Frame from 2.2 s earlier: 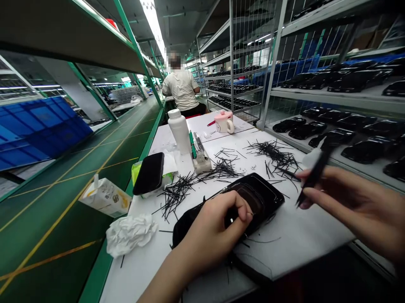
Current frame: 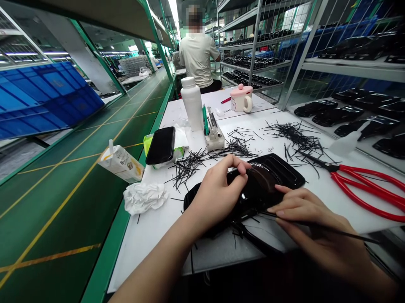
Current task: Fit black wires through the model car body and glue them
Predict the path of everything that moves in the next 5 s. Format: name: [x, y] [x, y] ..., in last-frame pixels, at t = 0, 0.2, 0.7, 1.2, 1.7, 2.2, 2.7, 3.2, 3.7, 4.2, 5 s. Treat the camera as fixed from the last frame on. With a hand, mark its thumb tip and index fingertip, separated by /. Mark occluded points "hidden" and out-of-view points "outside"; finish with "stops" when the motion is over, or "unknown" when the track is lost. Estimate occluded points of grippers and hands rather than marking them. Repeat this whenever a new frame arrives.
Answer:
black tweezers: [316, 226] [315, 223] [321, 219] [318, 218] [288, 199] [318, 191] [319, 186] [319, 181] stops
thin metal applicator stick: hidden hidden hidden hidden hidden hidden hidden [209, 123] [212, 115] [289, 139] [271, 204]
left hand: [243, 175]/[243, 177] [244, 175]/[244, 179] [246, 176]/[244, 179] [245, 176]/[245, 180] [246, 178]/[247, 183] [246, 181]/[248, 184] [243, 182]/[248, 186] [241, 186]/[246, 188] [246, 188]/[250, 185] [248, 182]/[254, 179] [248, 181]/[256, 180]
right hand: [280, 222]/[273, 219] [278, 220]/[273, 215] [279, 217]/[274, 214] [278, 214]/[274, 215] [270, 203]/[264, 210] [278, 204]/[275, 205] unknown

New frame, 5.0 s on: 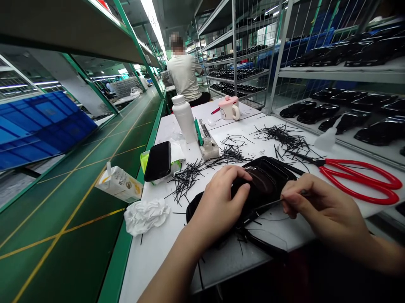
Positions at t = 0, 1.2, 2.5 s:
thin metal applicator stick: [269, 205] [201, 131] [209, 137]
left hand: [245, 185]/[252, 183] [269, 270]/[255, 180] [266, 233]/[245, 174]
right hand: [285, 196]/[287, 204] [199, 127]/[206, 132] [209, 132]/[215, 131]

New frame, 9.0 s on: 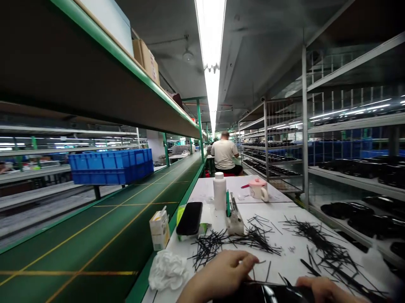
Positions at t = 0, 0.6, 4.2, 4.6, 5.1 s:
black model car body: [266, 293] [255, 302] [275, 284] [275, 284] [275, 297]
black tweezers: [316, 273] [316, 273] [316, 273] [316, 273] [326, 299]
left hand: [256, 255]/[260, 265] [255, 265]/[233, 274] [248, 245]/[243, 227] [239, 262]/[237, 241] outside/[256, 252]

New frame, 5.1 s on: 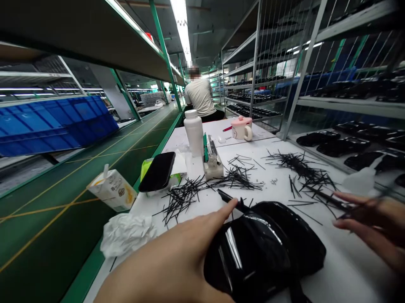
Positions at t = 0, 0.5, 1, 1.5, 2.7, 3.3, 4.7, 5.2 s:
black model car body: [253, 252] [256, 252] [254, 253] [249, 249] [258, 247] [248, 242] stops
black tweezers: [333, 245] outside outside [315, 287] [329, 233] [357, 253] [350, 272] [340, 257]
thin black wire: hidden hidden hidden hidden outside [249, 298] hidden outside
left hand: outside/[233, 203] outside/[245, 217] outside/[245, 215] outside/[245, 216] [243, 280]/[251, 293] [234, 281]/outside outside [253, 294]/outside

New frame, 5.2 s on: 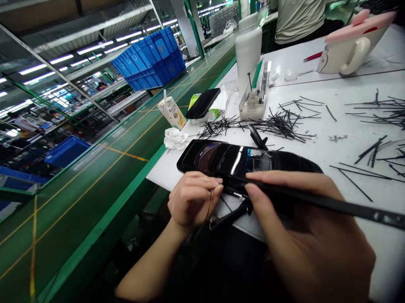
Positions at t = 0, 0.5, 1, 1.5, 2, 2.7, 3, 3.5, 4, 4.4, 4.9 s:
black model car body: [240, 166] [240, 166] [242, 171] [232, 165] [261, 169] [242, 160] [224, 152] stops
black tweezers: [316, 200] [311, 189] hidden [365, 143] [365, 143] [365, 143] [365, 143] hidden hidden hidden hidden
thin black wire: [208, 210] [219, 204] [240, 157] [244, 160] [248, 163] [266, 148] hidden hidden hidden hidden hidden
tiny model part: hidden hidden hidden hidden hidden hidden [306, 116] [266, 154] [262, 156] stops
left hand: [220, 185]/[210, 201] [224, 188]/[215, 191] [237, 172]/[239, 163] [224, 177]/[235, 177] [239, 179]/[261, 174] [260, 162]/[271, 156] [259, 141]/[268, 129] [261, 158]/[268, 145] [260, 159]/[252, 157] stops
right hand: [256, 188]/[257, 186] [267, 195]/[277, 193] unknown

